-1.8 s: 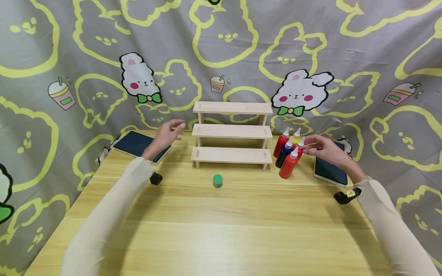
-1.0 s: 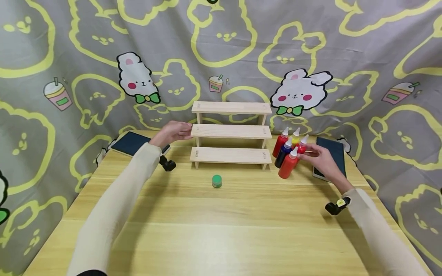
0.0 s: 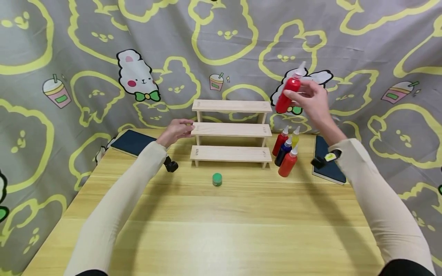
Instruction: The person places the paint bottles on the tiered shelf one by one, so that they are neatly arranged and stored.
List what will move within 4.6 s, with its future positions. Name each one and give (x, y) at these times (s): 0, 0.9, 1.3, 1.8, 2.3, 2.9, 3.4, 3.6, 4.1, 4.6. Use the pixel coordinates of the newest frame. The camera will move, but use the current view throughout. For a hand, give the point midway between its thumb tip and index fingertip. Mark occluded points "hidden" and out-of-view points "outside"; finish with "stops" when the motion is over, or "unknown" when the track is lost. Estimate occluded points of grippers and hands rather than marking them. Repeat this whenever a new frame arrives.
red paint bottle: (289, 93) (218, 93) (218, 93) (217, 93) (216, 93) (213, 91) stops
right hand: (291, 86) (217, 85) (216, 87) (216, 86) (215, 87) (213, 95) (227, 89) (241, 94) (283, 110) (303, 137)

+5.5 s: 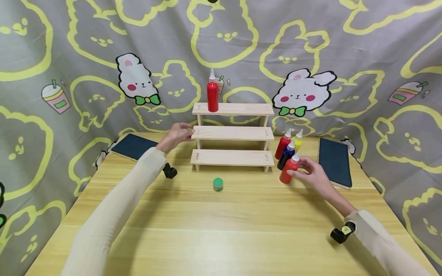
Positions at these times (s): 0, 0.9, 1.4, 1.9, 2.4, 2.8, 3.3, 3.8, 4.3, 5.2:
orange-red paint bottle: (289, 169) (287, 140) (264, 117) (246, 102) (235, 95) (229, 96) stops
right hand: (293, 167) (291, 129) (269, 107) (250, 92) (237, 86) (230, 88) (227, 90) (227, 92) (246, 96) (287, 127)

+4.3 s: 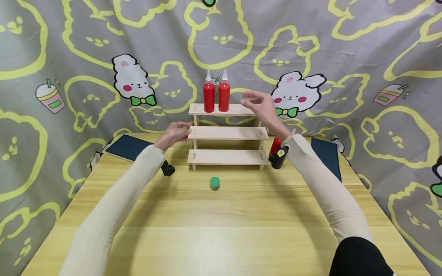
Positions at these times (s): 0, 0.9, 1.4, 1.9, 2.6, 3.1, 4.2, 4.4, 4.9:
dark blue paint bottle: (280, 157) (280, 157) (280, 157) (280, 155) (279, 157) (280, 143) (259, 99) (251, 100) (243, 97)
right hand: (242, 97) (281, 127) (286, 137) (284, 147) (282, 152) (283, 136) (260, 93) (252, 93) (246, 90)

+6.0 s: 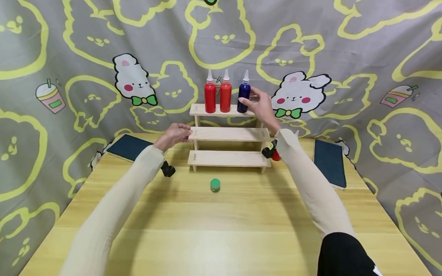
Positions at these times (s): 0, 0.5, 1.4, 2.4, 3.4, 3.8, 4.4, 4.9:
yellow paint bottle: (291, 147) (291, 147) (291, 147) (291, 149) (290, 156) (289, 157) (288, 145) (255, 128)
right hand: (244, 93) (258, 94) (294, 117) (298, 143) (293, 151) (293, 155) (289, 146) (254, 124)

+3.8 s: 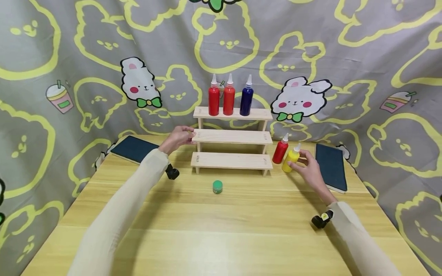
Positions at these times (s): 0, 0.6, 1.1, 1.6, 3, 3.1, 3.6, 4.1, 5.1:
yellow paint bottle: (291, 159) (290, 147) (258, 131) (229, 125) (211, 122) stops
right hand: (294, 157) (291, 149) (257, 127) (228, 121) (209, 119) (209, 120) (223, 125) (260, 123) (294, 141)

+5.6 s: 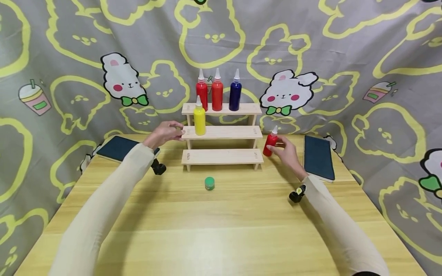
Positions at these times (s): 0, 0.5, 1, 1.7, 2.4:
red paint bottle: (270, 143) (278, 132) (251, 125) (237, 121) (236, 120)
right hand: (272, 142) (278, 130) (249, 118) (234, 116) (233, 117)

